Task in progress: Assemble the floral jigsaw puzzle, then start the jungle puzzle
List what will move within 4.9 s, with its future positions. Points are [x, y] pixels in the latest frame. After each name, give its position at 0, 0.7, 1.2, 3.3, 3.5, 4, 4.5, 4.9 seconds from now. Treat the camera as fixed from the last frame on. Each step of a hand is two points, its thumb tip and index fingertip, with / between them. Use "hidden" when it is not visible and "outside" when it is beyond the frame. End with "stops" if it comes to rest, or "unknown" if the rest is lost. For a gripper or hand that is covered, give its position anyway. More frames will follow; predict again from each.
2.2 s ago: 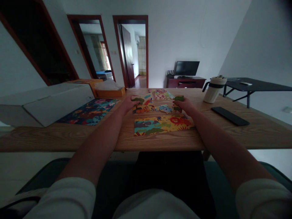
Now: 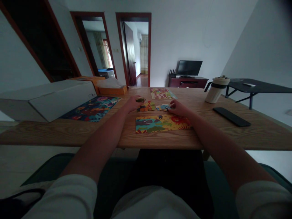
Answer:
left hand: [144, 105]/[145, 101] [155, 105]/[154, 101] [154, 106]/[152, 108] unknown
right hand: [168, 110]/[169, 105] [157, 108]/[159, 105] [160, 108]/[162, 106] [163, 108]/[163, 105] [168, 103]/[168, 105] [175, 102]/[173, 104] [179, 112]/[179, 108] [178, 111]/[179, 106]

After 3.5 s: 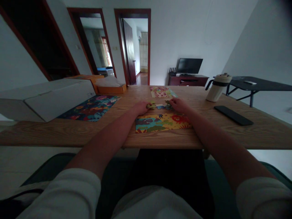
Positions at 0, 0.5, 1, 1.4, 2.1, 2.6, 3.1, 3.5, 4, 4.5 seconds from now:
yellow lion puzzle section: [171, 122] [171, 122] [171, 122] [171, 122] [171, 122] [171, 122] [173, 124] [173, 123] [173, 121] [172, 114]
left hand: [150, 109]/[152, 106] [145, 105]/[147, 102] [148, 110]/[150, 106] [154, 112]/[150, 103] [149, 112]/[148, 109] [157, 122]/[156, 113] [158, 136]/[164, 118] [158, 134]/[164, 116] [155, 132]/[160, 119] [160, 117]/[159, 115]
right hand: [168, 101]/[168, 104] [175, 101]/[174, 102] [180, 111]/[180, 106] [178, 110]/[179, 104] [168, 114]/[170, 114] [168, 117]/[172, 116] [166, 118]/[172, 118] [168, 116]/[168, 113] [167, 113]/[168, 114] [167, 106]/[167, 105]

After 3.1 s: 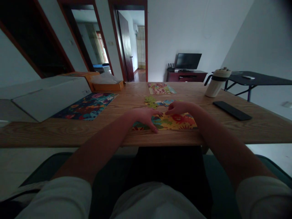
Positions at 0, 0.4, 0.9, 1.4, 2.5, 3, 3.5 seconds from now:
yellow lion puzzle section: [172, 122] [171, 121] [171, 118] [170, 112] [160, 100] [157, 103] [157, 103]
left hand: [156, 133]/[163, 115] [156, 132]/[163, 113] [154, 130]/[158, 117] [158, 115]/[157, 113] [153, 98]/[150, 89] [156, 101]/[154, 95] [157, 104]/[154, 99]
right hand: [165, 115]/[170, 115] [167, 113]/[166, 110] [165, 110]/[166, 111] [165, 103]/[166, 102] [163, 94]/[167, 94] [162, 101]/[164, 97] [161, 104]/[160, 100]

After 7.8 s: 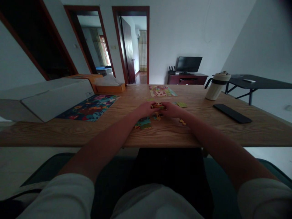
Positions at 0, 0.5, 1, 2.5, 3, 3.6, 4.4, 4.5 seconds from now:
yellow lion puzzle section: [158, 106] [177, 92] [165, 109] hidden hidden hidden hidden hidden
teal and green puzzle section: [143, 123] [143, 123] [142, 123] [137, 123] [137, 123] [137, 123] [133, 120] [133, 120]
left hand: [160, 109]/[157, 107] [144, 111]/[144, 109] [144, 120]/[143, 114] [153, 100]/[147, 96] [154, 99]/[148, 97] [144, 112]/[141, 109] [140, 117]/[145, 110] [141, 118]/[145, 110]
right hand: [159, 112]/[159, 111] [175, 91]/[177, 88] [179, 100]/[181, 101] [159, 107]/[160, 107] [160, 105]/[162, 105] [170, 101]/[170, 98] stops

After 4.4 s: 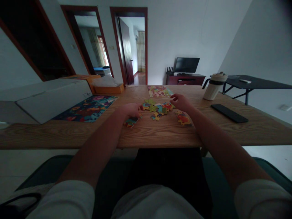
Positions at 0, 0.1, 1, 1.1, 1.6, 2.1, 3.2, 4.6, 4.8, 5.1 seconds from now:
jungle jigsaw puzzle pieces: [157, 108] [157, 108] [157, 108] [157, 108] [157, 108] [157, 108] [159, 110] [156, 110] [149, 109] [143, 110]
teal and green puzzle section: [131, 121] [131, 121] [131, 119] [132, 118] [140, 115] [140, 115] hidden hidden hidden hidden
left hand: [138, 118]/[143, 111] [140, 118]/[143, 111] [142, 114]/[145, 109] [143, 113]/[146, 107] [143, 104]/[146, 97] [145, 119]/[147, 111] [153, 116]/[151, 109] [157, 115]/[153, 105] [150, 114]/[148, 106] [144, 105]/[142, 102]
right hand: [170, 101]/[170, 99] [170, 101]/[170, 99] [171, 100]/[170, 99] [171, 101]/[170, 98] [170, 101]/[169, 99] [175, 101]/[174, 100] [174, 101]/[172, 101] [169, 114]/[166, 110] [153, 106]/[152, 107] [151, 99]/[150, 100]

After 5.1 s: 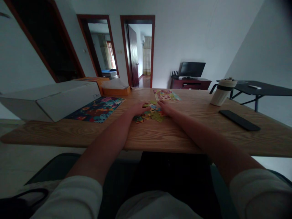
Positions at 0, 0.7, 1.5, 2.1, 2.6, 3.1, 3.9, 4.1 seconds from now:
jungle jigsaw puzzle pieces: [151, 113] [152, 115] [153, 112] [146, 110] [146, 110] [146, 110] [146, 110] [151, 112]
orange and red puzzle section: hidden [164, 113] [164, 112] [172, 120] [174, 125] [173, 125] [174, 125] [176, 123]
left hand: [151, 108]/[148, 105] [151, 108]/[149, 107] [153, 117]/[155, 112] [169, 125]/[169, 121] [172, 131]/[174, 129] [171, 123]/[172, 119] [165, 121]/[165, 113] [154, 119]/[153, 109]
right hand: [158, 102]/[156, 103] [167, 117]/[165, 112] [166, 117]/[164, 114] [178, 123]/[172, 113] [177, 122]/[173, 115] [174, 123]/[172, 118] [173, 125]/[171, 117] [175, 124]/[173, 117]

